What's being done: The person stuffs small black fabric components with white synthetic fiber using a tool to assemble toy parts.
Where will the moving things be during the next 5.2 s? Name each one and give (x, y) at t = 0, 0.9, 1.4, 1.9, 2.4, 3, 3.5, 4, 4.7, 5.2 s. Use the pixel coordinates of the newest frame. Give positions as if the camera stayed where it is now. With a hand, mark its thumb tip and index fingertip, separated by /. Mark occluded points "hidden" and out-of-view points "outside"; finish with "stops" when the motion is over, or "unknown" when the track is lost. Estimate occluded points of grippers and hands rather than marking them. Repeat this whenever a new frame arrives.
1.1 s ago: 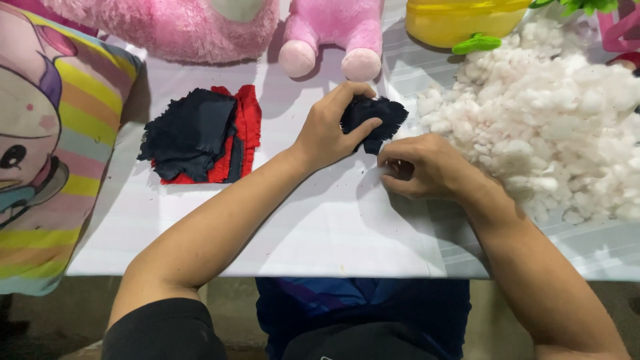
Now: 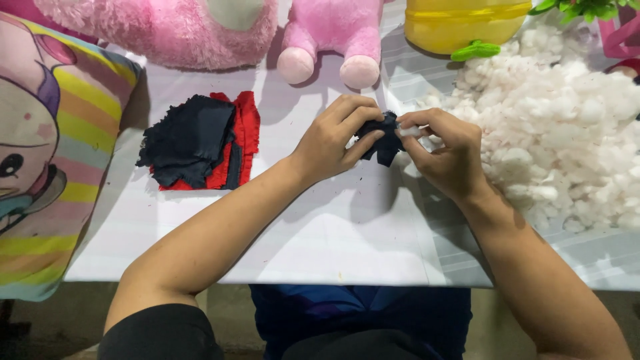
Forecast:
small black fabric piece: (381, 137) (382, 137) (388, 146) (388, 148) (387, 147) (394, 148) (388, 149) (390, 150) (396, 121) (412, 111)
small white fiber tuft: (408, 132) (405, 130) (402, 131) hidden hidden (402, 129) (401, 130) (401, 132) (425, 117) (443, 107)
left hand: (380, 127)/(383, 118) (384, 138)/(387, 136) (383, 137)/(386, 136) (382, 136)/(386, 139) (385, 142)/(389, 135) (387, 146)/(385, 141) (389, 157)/(388, 144) (385, 145)/(395, 133) (369, 103)/(372, 96) (382, 134)/(383, 110)
right hand: (404, 128)/(405, 127) (395, 128)/(399, 124) (395, 129)/(397, 121) (402, 131)/(390, 135) (414, 126)/(395, 138) (399, 126)/(396, 124) (399, 124)/(404, 123) (398, 136)/(397, 128) (424, 114)/(425, 112) (441, 104)/(444, 105)

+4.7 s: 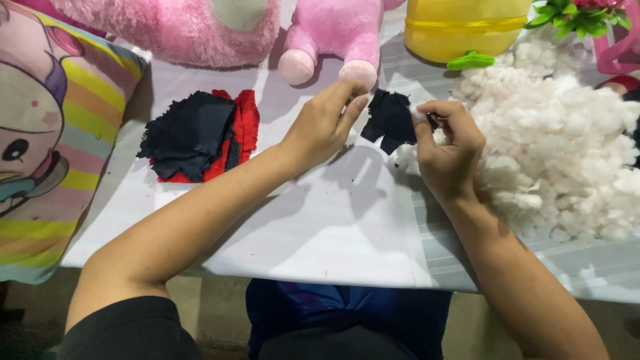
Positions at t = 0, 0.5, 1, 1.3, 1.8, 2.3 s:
small black fabric piece: (390, 119) (405, 110) (399, 117) (399, 117) (377, 133) (382, 151)
small white fiber tuft: (419, 116) (436, 106) (428, 112) (427, 110) (404, 129) (398, 135)
left hand: (363, 100)/(367, 94) (378, 133)/(380, 109) (366, 149)/(372, 125) (372, 159)/(375, 126) (379, 141)/(390, 109) (376, 146)/(369, 144)
right hand: (418, 113)/(419, 111) (434, 103)/(437, 104) (426, 112)/(430, 110) (426, 110)/(429, 108) (406, 124)/(399, 124) (397, 130)/(391, 132)

